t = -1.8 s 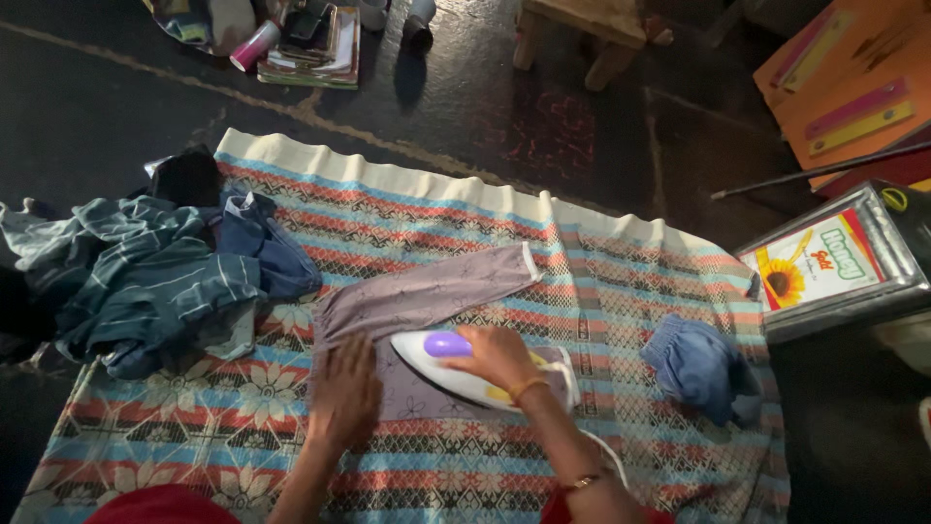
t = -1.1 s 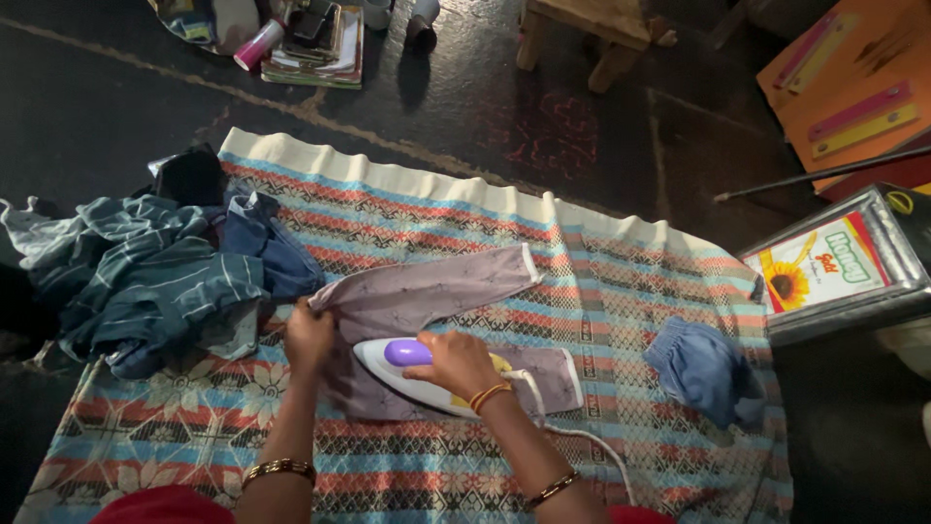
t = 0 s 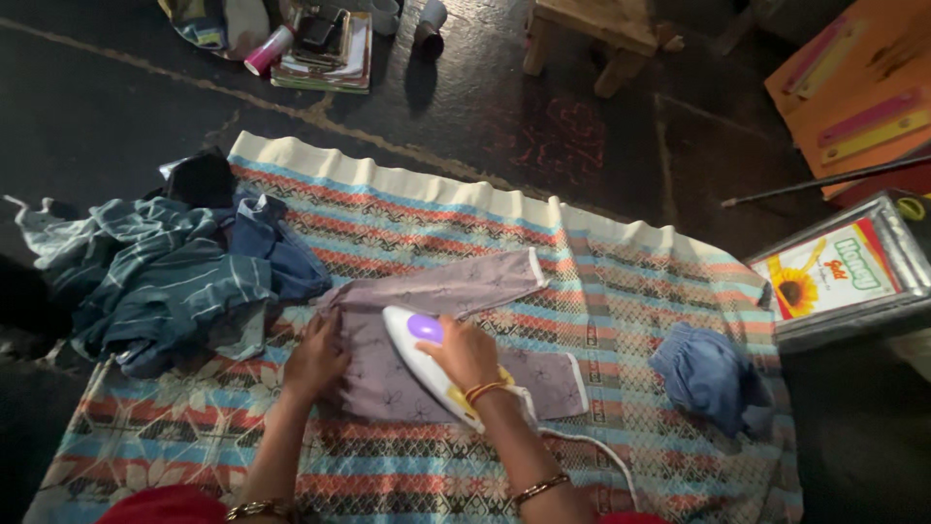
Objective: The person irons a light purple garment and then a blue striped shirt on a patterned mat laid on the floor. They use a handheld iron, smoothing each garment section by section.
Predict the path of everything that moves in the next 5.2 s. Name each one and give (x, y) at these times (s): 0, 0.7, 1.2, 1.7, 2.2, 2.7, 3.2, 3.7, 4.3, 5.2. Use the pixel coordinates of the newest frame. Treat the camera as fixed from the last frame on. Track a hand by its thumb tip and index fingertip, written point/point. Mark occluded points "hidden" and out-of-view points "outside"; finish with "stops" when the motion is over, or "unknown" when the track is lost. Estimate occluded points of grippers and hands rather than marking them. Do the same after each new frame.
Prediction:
white and purple iron: (439, 360) (556, 359) (641, 385) (638, 383) (633, 376) (621, 346) (459, 342) (458, 350) (444, 346) (407, 368)
light purple patterned pants: (420, 333) (416, 342) (420, 345) (425, 359) (432, 380) (432, 380) (428, 384) stops
left hand: (348, 354)/(335, 308) (363, 357)/(338, 324) (336, 350)/(318, 355) (333, 377)/(331, 378) (341, 360)/(308, 358) (334, 365)/(330, 365) (337, 381)/(326, 371) (332, 386)/(332, 358) (332, 386)/(331, 352) (327, 399)/(331, 365)
right hand: (415, 345)/(443, 330) (540, 339)/(563, 322) (584, 347)/(587, 324) (546, 391)/(542, 392) (616, 341)/(632, 326) (617, 330)/(636, 339) (452, 344)/(459, 331) (454, 356)/(464, 328) (434, 343)/(451, 330) (407, 386)/(413, 358)

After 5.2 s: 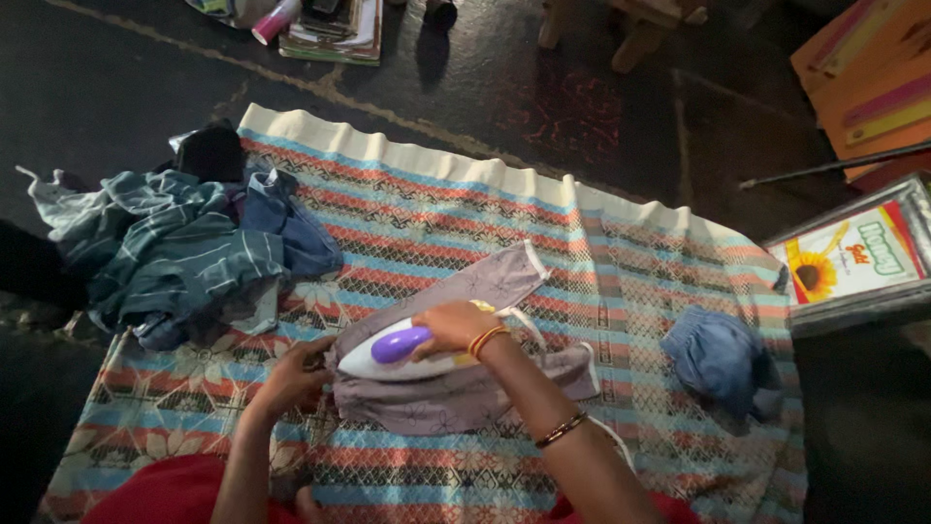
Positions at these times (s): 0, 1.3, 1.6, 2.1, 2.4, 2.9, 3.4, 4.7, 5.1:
white and purple iron: (415, 346) (523, 288) (525, 308) (531, 290) (528, 293) (513, 275) (519, 277) (538, 302) (551, 271)
left hand: (336, 376)/(338, 343) (432, 374)/(386, 323) stops
right hand: (415, 365)/(421, 337) (512, 262)/(538, 262) (516, 293)/(539, 303) (523, 269)/(546, 244) (545, 307)/(550, 257) (526, 271)/(532, 230) (535, 275)/(540, 237) (554, 311)/(564, 265) (566, 273)/(572, 232)

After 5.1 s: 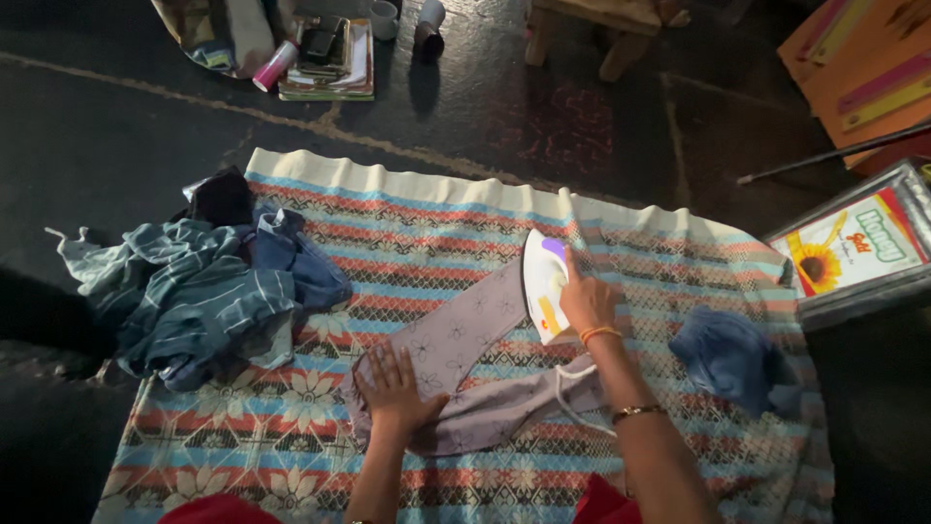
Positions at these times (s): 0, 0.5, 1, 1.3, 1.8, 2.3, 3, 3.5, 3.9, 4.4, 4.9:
white and purple iron: (551, 284) (588, 306) (606, 334) (607, 332) (607, 351) (594, 361) (594, 361) (594, 361) (601, 371) stops
light purple patterned pants: (448, 378) (448, 378) (448, 378) (442, 377) (442, 354) (488, 323) (706, 298) (653, 305) (653, 305) (651, 308) (696, 307)
teal striped T-shirt: (193, 298) (193, 298) (193, 298) (193, 298) (193, 298) (193, 298) (193, 298) (187, 299) (198, 298) (383, 303) (426, 337)
left hand: (445, 397)/(401, 348) (445, 397)/(400, 346) (443, 397)/(398, 348) (467, 410)/(459, 381) (391, 350)/(389, 344) (476, 327)/(481, 314) (288, 335)/(284, 323) (278, 306)/(270, 295) (300, 277)/(300, 261) (495, 297)/(507, 288) (474, 402)/(456, 371)
right hand: (566, 284)/(568, 244) (609, 309)/(608, 271) (628, 341)/(624, 298) (630, 341)/(628, 298) (629, 364)/(626, 316) (502, 371)/(513, 304) (738, 304)/(744, 294) (587, 350)/(602, 321) (601, 352)/(609, 328) (652, 322)/(649, 313) (685, 322)/(694, 305)

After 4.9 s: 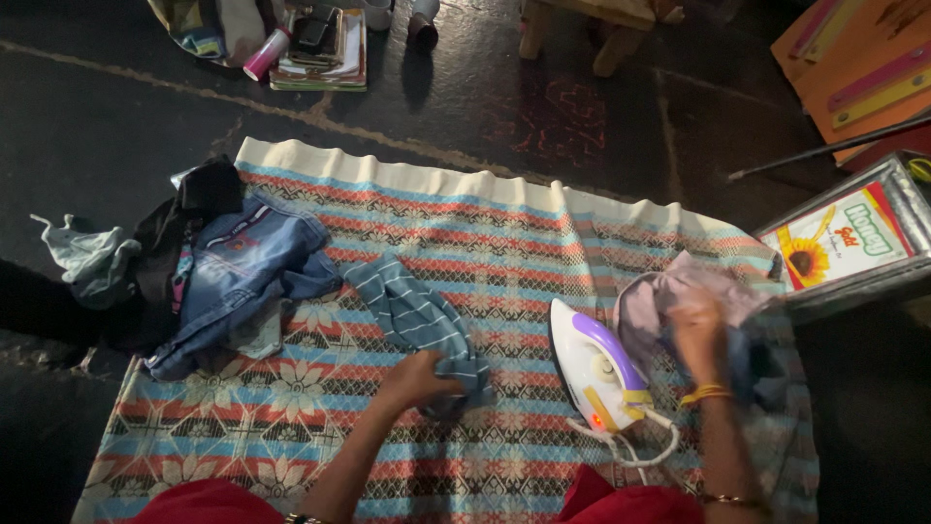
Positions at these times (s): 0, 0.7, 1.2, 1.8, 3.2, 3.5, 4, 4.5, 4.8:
white and purple iron: (598, 364) (598, 364) (609, 365) (659, 376) stops
light purple patterned pants: (687, 298) (709, 299) stops
teal striped T-shirt: (419, 327) (422, 330) (422, 330) (424, 330) (571, 243) (466, 323) (462, 322) (463, 277) (499, 166)
left hand: (466, 393)/(449, 362) (434, 389)/(423, 378) (454, 384)/(439, 369) (450, 341)/(444, 344) (428, 169)/(426, 161) (381, 279)/(376, 262) (441, 384)/(419, 381) (417, 295)/(412, 281) (418, 157)/(404, 102)
right hand: (678, 314)/(687, 298) (760, 318)/(816, 303) (619, 362)/(628, 326) (477, 346)/(470, 323) (651, 310)/(647, 294) (459, 445)/(458, 417) (535, 380)/(553, 363) (554, 287)/(559, 264) (612, 169)/(613, 145)

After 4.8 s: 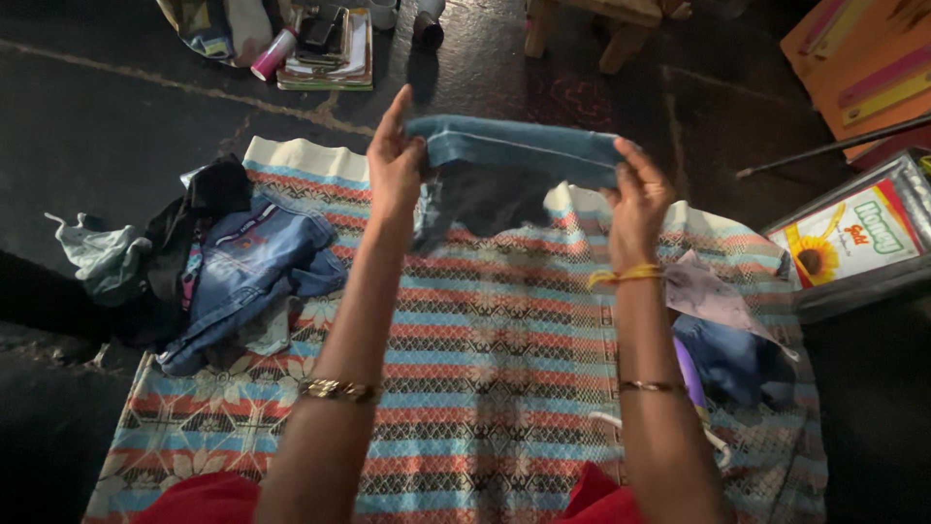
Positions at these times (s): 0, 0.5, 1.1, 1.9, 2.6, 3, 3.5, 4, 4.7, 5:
white and purple iron: (678, 376) (678, 376) (678, 376) (678, 376) (678, 376) (678, 376) (658, 368) (650, 357) (504, 328) (484, 360)
teal striped T-shirt: (502, 164) (487, 318) (487, 345) (482, 369) (453, 300) (455, 297) (463, 320) stops
left hand: (421, 156)/(406, 101) (419, 360)/(430, 350) (412, 392)/(409, 393) (462, 339)/(467, 342) (395, 320)/(368, 295) (396, 348)/(379, 344) (398, 415)/(389, 421) (414, 411)/(405, 399) (387, 421)/(369, 429) (397, 397)/(385, 396)
right hand: (614, 167)/(615, 143) (559, 363)/(547, 342) (546, 356)/(543, 349) (492, 348)/(490, 337) (502, 329)/(497, 301) (528, 363)/(520, 365) (641, 340)/(657, 324) (651, 342)/(670, 339) (486, 315)/(499, 290) (472, 355)/(474, 322)

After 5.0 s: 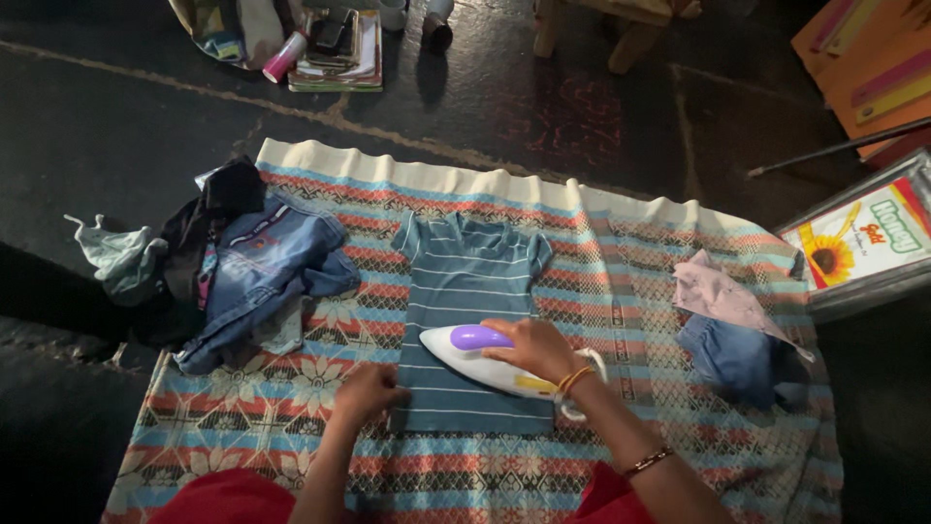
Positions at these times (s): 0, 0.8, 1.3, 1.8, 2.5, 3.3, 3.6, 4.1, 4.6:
white and purple iron: (495, 358) (473, 356) (467, 368) (481, 362) (506, 371) (472, 392) (456, 412) (500, 341) (518, 372)
left hand: (409, 395)/(396, 394) (402, 404)/(386, 390) (390, 407)/(377, 394) (383, 384)/(380, 378) (392, 395)/(384, 404) (363, 411)/(364, 423) (338, 362)/(330, 366) (415, 374)/(414, 342) (457, 378)/(426, 340)
right hand: (483, 353)/(484, 320) (458, 351)/(461, 323) (453, 368)/(456, 334) (467, 361)/(470, 333) (495, 376)/(493, 345) (461, 404)/(458, 367) (447, 428)/(440, 387) (480, 337)/(492, 315) (508, 367)/(517, 335)

